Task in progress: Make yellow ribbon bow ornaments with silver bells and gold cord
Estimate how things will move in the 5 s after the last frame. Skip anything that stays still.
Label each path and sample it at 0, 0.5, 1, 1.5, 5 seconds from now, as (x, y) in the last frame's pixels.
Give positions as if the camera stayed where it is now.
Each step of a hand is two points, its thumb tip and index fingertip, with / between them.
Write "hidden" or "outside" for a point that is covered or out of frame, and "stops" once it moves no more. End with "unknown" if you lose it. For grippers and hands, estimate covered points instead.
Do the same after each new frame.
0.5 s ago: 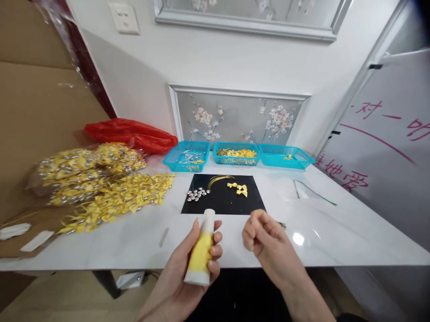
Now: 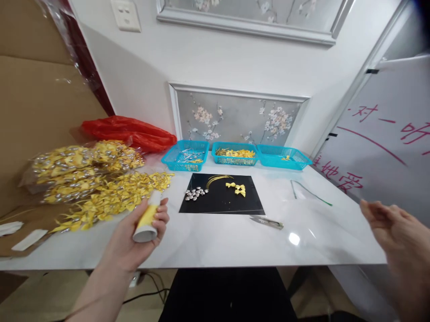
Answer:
yellow thread spool: (148, 217) (153, 207) (177, 225) (140, 219) (207, 207)
left hand: (150, 207)/(162, 199) (157, 193)/(172, 182) (177, 202)/(199, 200) (144, 207)/(159, 195) (218, 195)/(219, 197)
right hand: (386, 191)/(382, 189) (309, 190)/(306, 197) (217, 257)/(229, 269) (325, 163)/(335, 177) unknown

